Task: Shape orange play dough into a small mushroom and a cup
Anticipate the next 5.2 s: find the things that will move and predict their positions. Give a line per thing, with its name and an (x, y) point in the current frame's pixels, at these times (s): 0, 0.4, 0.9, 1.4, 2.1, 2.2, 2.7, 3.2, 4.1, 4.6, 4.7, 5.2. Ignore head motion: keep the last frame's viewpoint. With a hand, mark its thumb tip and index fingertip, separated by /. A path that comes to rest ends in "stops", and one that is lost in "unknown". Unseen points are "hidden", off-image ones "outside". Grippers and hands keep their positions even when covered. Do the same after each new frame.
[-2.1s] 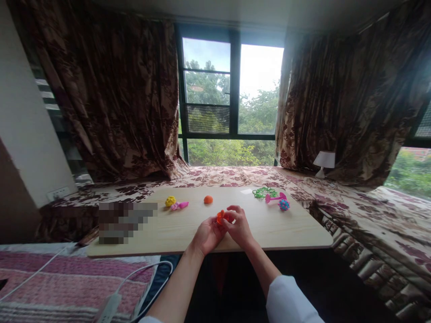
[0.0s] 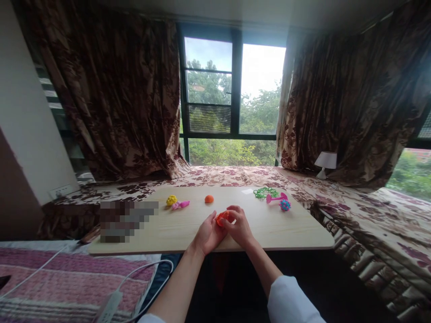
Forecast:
orange mushroom-shaped play dough piece with stem: (221, 219) (222, 218) (219, 216) (221, 217) (221, 222) (218, 224) (215, 226) (212, 227) (217, 228) (218, 228) stops
left hand: (219, 211)/(228, 210) (221, 212)/(229, 211) (218, 213)/(225, 211) (220, 213)/(224, 208) (219, 219)/(218, 227) (215, 220)/(213, 227) (214, 225)/(214, 224) (208, 230)/(212, 224) (219, 225)/(219, 222) (217, 225)/(216, 220) (216, 225)/(215, 220) (220, 224)/(221, 223)
right hand: (224, 220)/(222, 218) (224, 219)/(222, 219) (226, 217)/(223, 212) (226, 217)/(223, 217) (225, 222)/(220, 221) (224, 225)/(218, 224) (228, 228)/(215, 224) (221, 224)/(218, 220) (222, 223)/(217, 222) (223, 220)/(218, 218) (221, 222)/(217, 222) (222, 222)/(218, 224)

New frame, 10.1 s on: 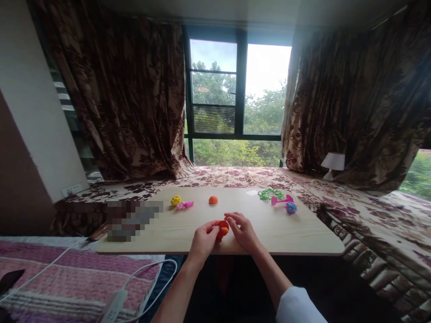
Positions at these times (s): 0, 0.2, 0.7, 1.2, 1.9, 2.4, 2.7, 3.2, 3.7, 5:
right hand: (230, 219)/(223, 217) (227, 223)/(222, 222) stops

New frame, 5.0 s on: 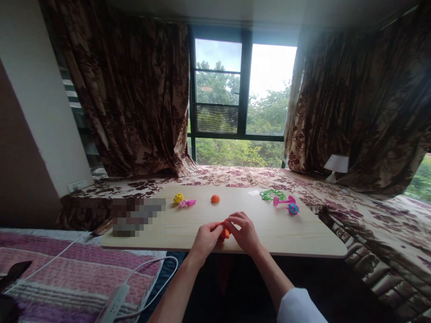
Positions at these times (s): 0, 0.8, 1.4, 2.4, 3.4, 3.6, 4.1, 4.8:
left hand: (225, 225)/(229, 227) (223, 224)/(227, 221) stops
right hand: (228, 223)/(224, 223) (229, 222)/(224, 216) (231, 220)/(225, 220) (232, 219)/(227, 216) (230, 221)/(227, 222) (231, 220)/(227, 222) (235, 216)/(228, 216) (230, 220)/(225, 219)

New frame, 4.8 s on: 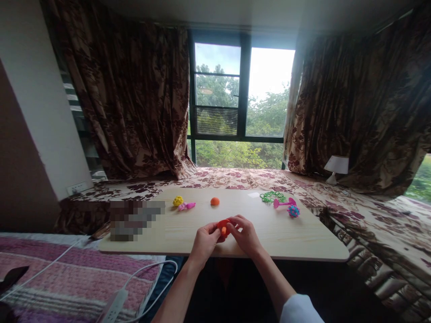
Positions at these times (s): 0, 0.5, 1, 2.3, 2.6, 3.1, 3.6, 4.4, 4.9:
left hand: (226, 228)/(227, 224) (226, 226)/(228, 224) (225, 226)/(222, 220) (226, 227)/(229, 225) (223, 225)/(224, 225) (216, 224)/(218, 223) (217, 231)/(222, 226) stops

